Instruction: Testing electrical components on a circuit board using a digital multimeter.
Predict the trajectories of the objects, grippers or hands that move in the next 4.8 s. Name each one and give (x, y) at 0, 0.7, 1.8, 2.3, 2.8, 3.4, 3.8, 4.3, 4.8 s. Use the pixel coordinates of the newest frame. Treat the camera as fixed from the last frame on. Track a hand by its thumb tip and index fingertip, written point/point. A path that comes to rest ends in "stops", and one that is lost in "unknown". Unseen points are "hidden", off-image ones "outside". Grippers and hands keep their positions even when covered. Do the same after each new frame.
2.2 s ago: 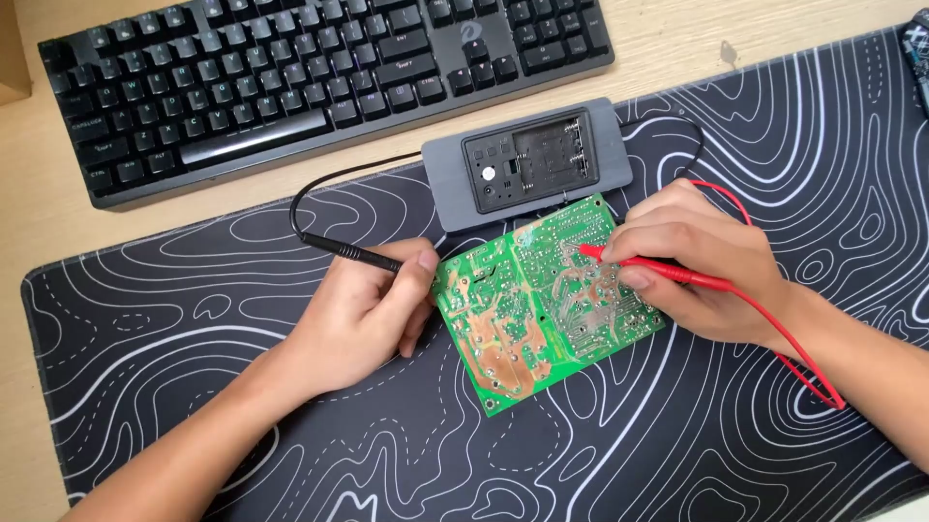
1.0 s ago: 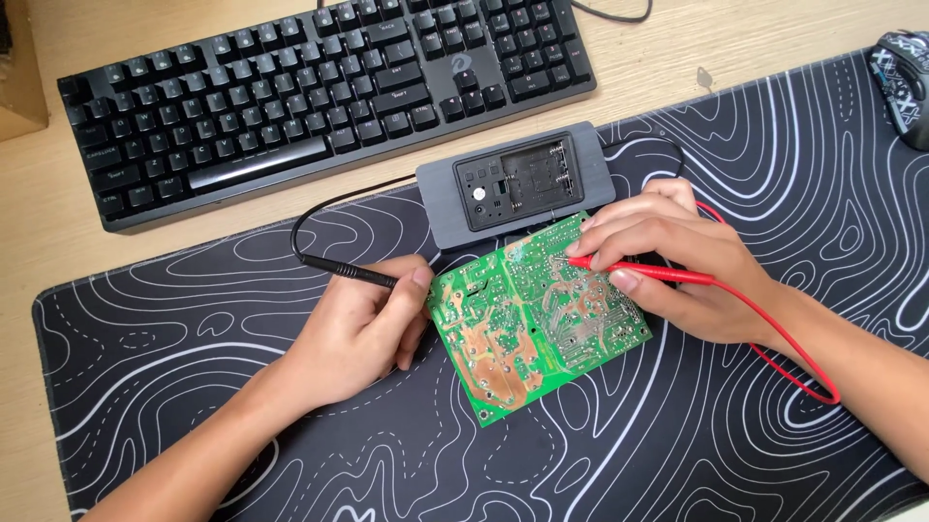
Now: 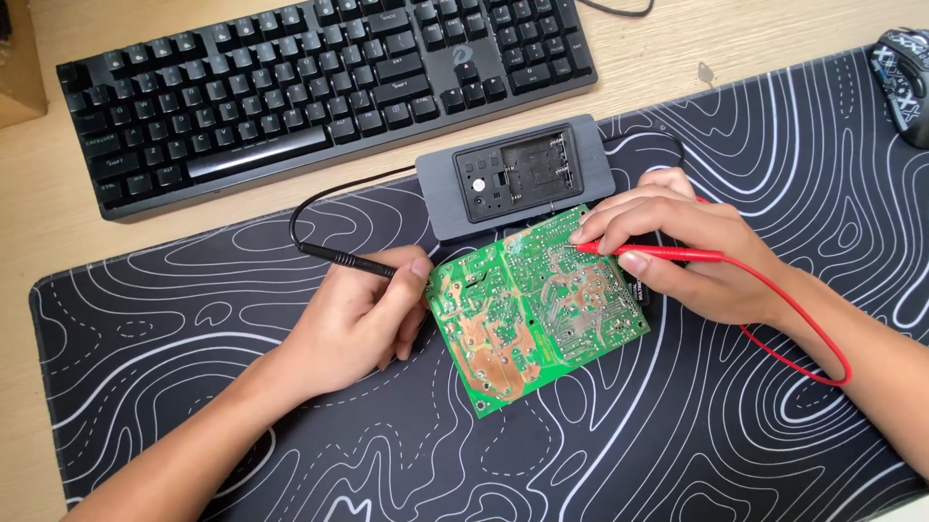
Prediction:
red multimeter probe: (649, 252) (650, 250) (663, 248) (663, 263) (669, 301) (695, 279) (686, 272) (706, 182) (655, 264)
right hand: (621, 257)/(603, 254) (620, 256)/(604, 255) (632, 252)/(612, 252) (626, 261)/(609, 260) (629, 301)/(610, 304) (675, 311)/(651, 305) (670, 273)/(640, 251) (693, 180)/(685, 161) (634, 284)/(640, 266)

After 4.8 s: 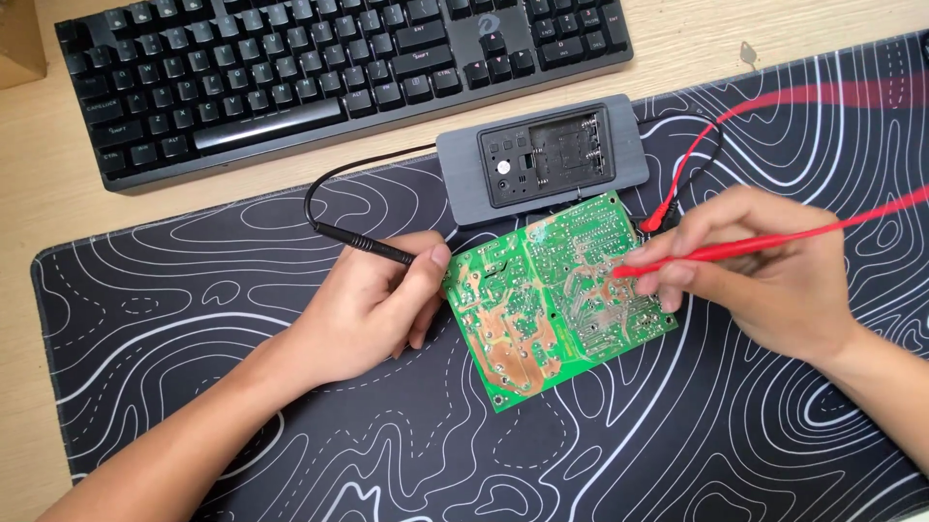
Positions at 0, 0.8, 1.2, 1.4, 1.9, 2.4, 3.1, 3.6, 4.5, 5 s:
red multimeter probe: (690, 257) (651, 335) (667, 343) (646, 346) (626, 321) (605, 346) (594, 352) (592, 359) stops
right hand: (665, 277)/(673, 259) (621, 343)/(614, 329) (626, 351)/(627, 340) (610, 354)/(604, 333) (625, 335)/(589, 306) (602, 361)/(567, 320) (590, 362)/(557, 328) (578, 361)/(554, 333) (587, 362)/(558, 335) (588, 367)/(557, 335)

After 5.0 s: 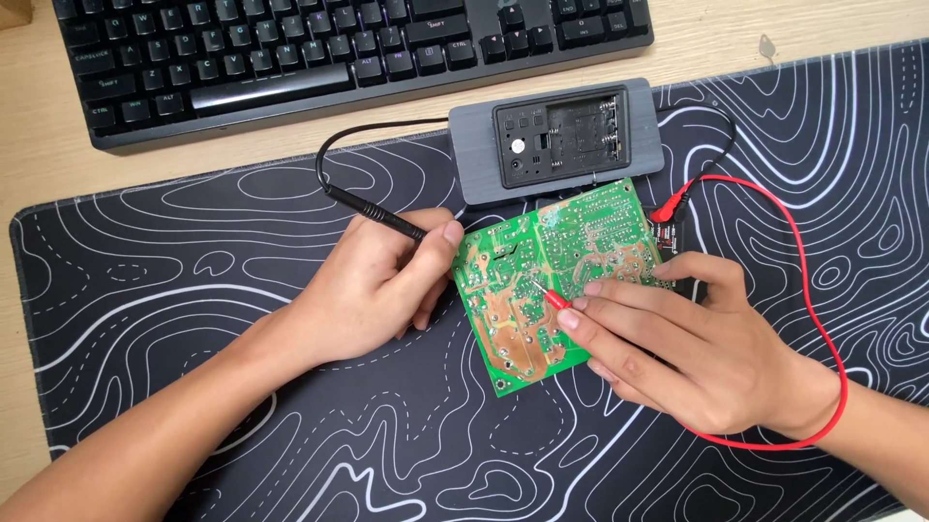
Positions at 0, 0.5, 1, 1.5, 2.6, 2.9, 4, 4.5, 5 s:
red multimeter probe: (608, 347) (609, 347) (628, 343) (659, 336) (658, 345) (657, 348) stops
right hand: (596, 353)/(568, 319) (598, 355)/(571, 318) (627, 360)/(590, 314) (639, 353)/(618, 315) (642, 353)/(619, 324) (641, 358)/(617, 328) stops

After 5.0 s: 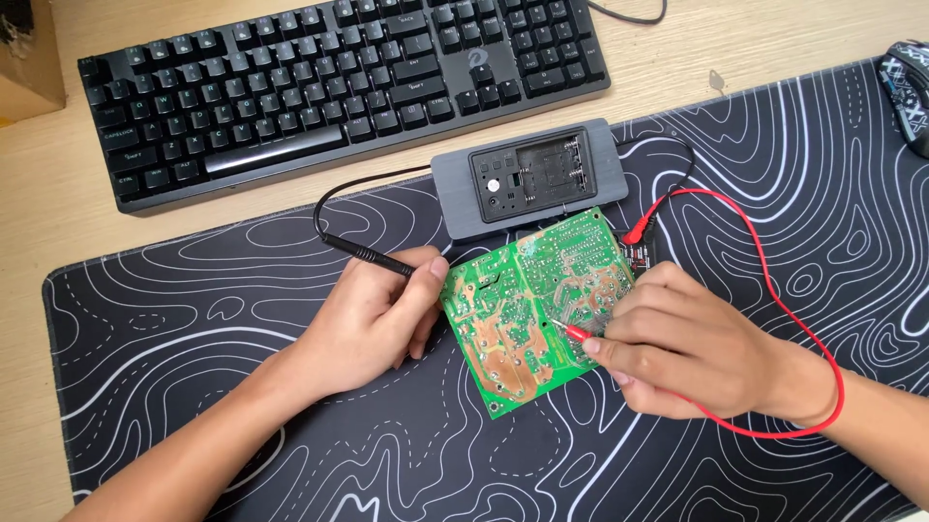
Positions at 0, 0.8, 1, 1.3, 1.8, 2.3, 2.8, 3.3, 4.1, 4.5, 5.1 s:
red multimeter probe: (633, 368) (632, 345) (625, 348) (624, 345) (635, 342) (639, 371) (665, 344) (687, 318) (704, 279) (706, 282) (679, 288)
right hand: (617, 375)/(591, 348) (615, 348)/(595, 332) (602, 352)/(579, 334) (596, 365)/(579, 333) (616, 356)/(584, 326) (617, 385)/(582, 363) (640, 352)/(607, 349) (663, 321)/(634, 327) (684, 274)/(651, 290) (686, 276)/(648, 286) (654, 290)/(625, 282)

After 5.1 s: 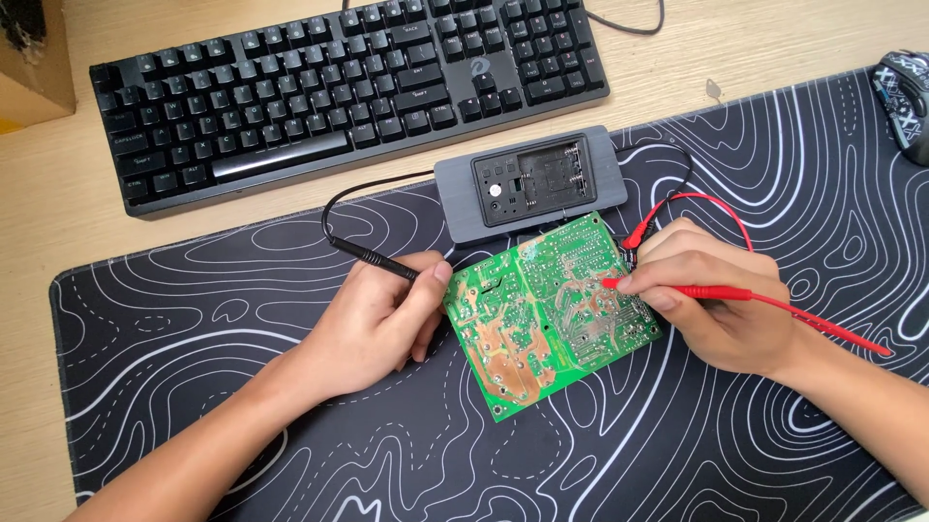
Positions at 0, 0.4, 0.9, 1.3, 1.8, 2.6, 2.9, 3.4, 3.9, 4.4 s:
red multimeter probe: (678, 290) (674, 290) (667, 298) (656, 323) (660, 337) (644, 363) (638, 382) (648, 351) (678, 277) (547, 78)
right hand: (652, 292)/(624, 285) (647, 291)/(623, 285) (644, 302)/(618, 293) (634, 329)/(605, 316) (634, 339)/(609, 328) (619, 371)/(591, 355) (611, 394)/(586, 377) (623, 360)/(596, 347) (644, 280)/(620, 274) (523, 72)/(531, 85)

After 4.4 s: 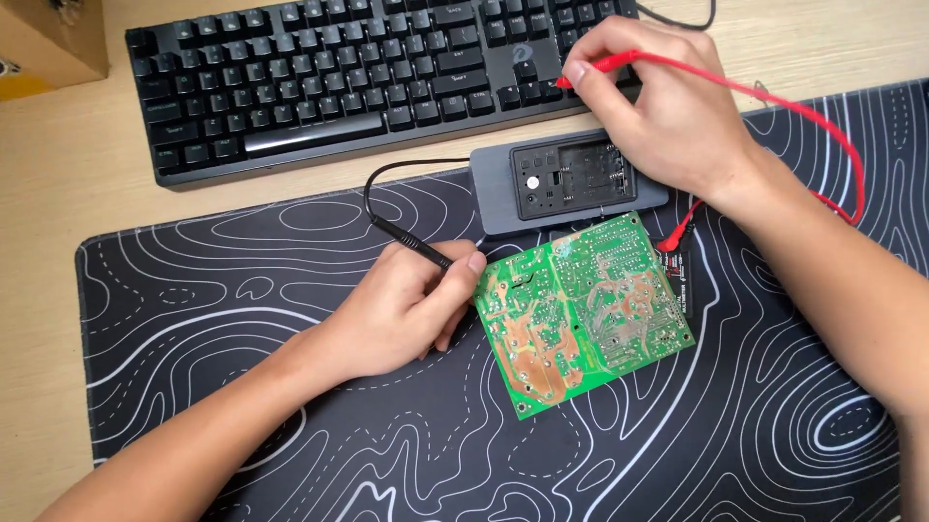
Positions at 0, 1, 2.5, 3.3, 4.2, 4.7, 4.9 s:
red multimeter probe: (598, 68) (506, 354) (540, 373) (540, 377) (569, 414) (703, 269) (706, 266)
left hand: (476, 258)/(439, 333) (536, 365)/(501, 337) (551, 387)/(564, 353) (550, 394)/(564, 362) (597, 417)/(586, 378) (488, 314)/(443, 328) (448, 288)/(384, 325)
right hand: (574, 61)/(579, 75) (535, 369)/(517, 346) outside outside (568, 415)/(559, 335) (650, 279)/(639, 262) (653, 272)/(642, 258)

